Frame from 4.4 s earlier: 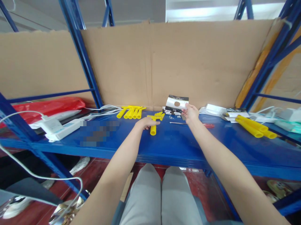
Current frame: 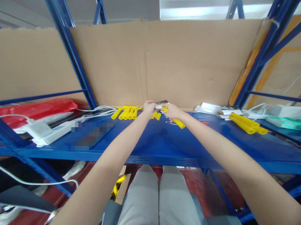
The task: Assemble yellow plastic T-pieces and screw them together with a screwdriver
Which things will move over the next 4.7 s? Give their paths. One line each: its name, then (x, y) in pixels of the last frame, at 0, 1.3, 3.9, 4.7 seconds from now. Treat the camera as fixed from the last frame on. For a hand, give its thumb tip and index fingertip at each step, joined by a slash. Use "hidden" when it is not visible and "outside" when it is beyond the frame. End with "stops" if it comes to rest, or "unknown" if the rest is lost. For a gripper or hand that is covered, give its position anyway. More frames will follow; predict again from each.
yellow plastic T-piece: (175, 119) hidden (220, 123) (220, 123)
black and white card sleeve: (161, 105) (217, 113) hidden (211, 114)
yellow plastic T-piece: (135, 113) (135, 113) (140, 103) (164, 109)
left hand: (157, 105)/(154, 100) (155, 119)/(157, 115) (131, 96)/(130, 97) (158, 114)/(158, 108)
right hand: (165, 115)/(160, 108) (212, 118)/(211, 118) (196, 111)/(195, 111) (172, 103)/(170, 103)

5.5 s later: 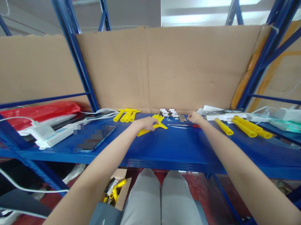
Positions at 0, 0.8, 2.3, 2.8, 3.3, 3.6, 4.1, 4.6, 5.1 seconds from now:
yellow plastic T-piece: (150, 128) (148, 134) (147, 133) (147, 133) (148, 134) (148, 133) (150, 133) (152, 132) (152, 132)
thin metal blade: hidden hidden hidden hidden (183, 118) (176, 108) (169, 119) (163, 129) (162, 129)
left hand: (153, 130)/(158, 125) (152, 135)/(157, 129) (151, 135)/(157, 130) (150, 135)/(157, 130) (151, 135)/(158, 130) (153, 133)/(158, 129) (154, 135)/(158, 129) (154, 134)/(163, 130) (154, 134)/(164, 131)
right hand: (188, 119)/(186, 119) (179, 119)/(180, 117) (180, 118)/(182, 120) (180, 121)/(183, 119) (184, 116)/(186, 116) (179, 109)/(178, 110) (164, 129)/(163, 130) (168, 129)/(162, 132) (170, 129)/(162, 132)

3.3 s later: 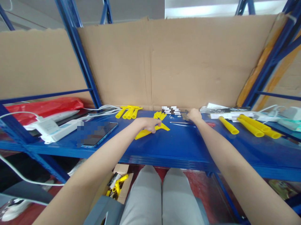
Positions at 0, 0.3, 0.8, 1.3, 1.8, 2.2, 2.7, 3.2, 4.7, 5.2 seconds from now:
yellow plastic T-piece: (150, 131) (150, 131) (152, 130) (154, 129) stops
thin metal blade: (185, 116) (179, 106) (172, 116) (165, 127) (165, 127) (165, 127) (165, 128) (166, 119) (163, 125) (164, 126)
left hand: (153, 132)/(160, 127) (155, 131)/(160, 127) (156, 132)/(160, 126) (156, 131)/(166, 128) (156, 131)/(166, 128) (156, 131)/(166, 129) (155, 131)/(166, 130) (155, 128)/(166, 123) (158, 128)/(164, 129) (158, 129)/(167, 130)
right hand: (187, 113)/(189, 114) (182, 106)/(181, 107) (166, 127)/(165, 127) (170, 127)/(164, 130) (172, 127)/(164, 130) (173, 127)/(164, 129) (173, 128)/(164, 130) (167, 125)/(170, 127) (165, 117)/(164, 119) (166, 118)/(165, 121)

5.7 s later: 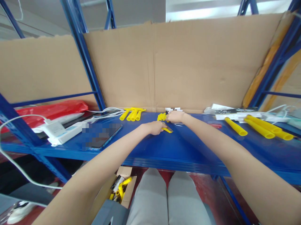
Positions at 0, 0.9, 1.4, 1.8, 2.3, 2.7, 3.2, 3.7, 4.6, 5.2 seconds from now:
small yellow plastic clamp plate: (164, 117) (170, 121) (167, 124) (166, 125) (166, 127) (168, 125) (170, 121) (172, 124) (172, 125) (174, 126)
right hand: (170, 120)/(170, 122) (172, 119)/(171, 119) (167, 122)/(164, 121) (166, 122)/(163, 120) (164, 125)/(161, 122) (170, 118)/(169, 120) (178, 119)/(175, 119) (174, 119)/(173, 119) (171, 116)/(170, 118) (178, 119)/(170, 122)

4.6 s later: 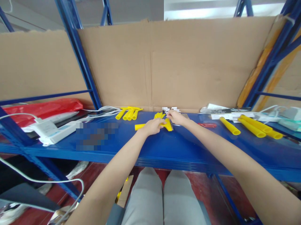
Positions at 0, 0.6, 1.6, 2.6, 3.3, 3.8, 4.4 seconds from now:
yellow plastic T-piece: (153, 126) (154, 126) (155, 127) hidden (155, 131) stops
small yellow plastic clamp plate: (168, 124) (170, 125) (170, 125) hidden (160, 118) (161, 119) (161, 120)
small metal screw: hidden hidden hidden hidden hidden (175, 115) (167, 120)
right hand: (168, 115)/(166, 118) (174, 119)/(167, 122) (169, 122)/(169, 123) (182, 116)/(180, 117) (179, 117)/(177, 117) (176, 116)/(176, 120) (166, 120)/(169, 123)

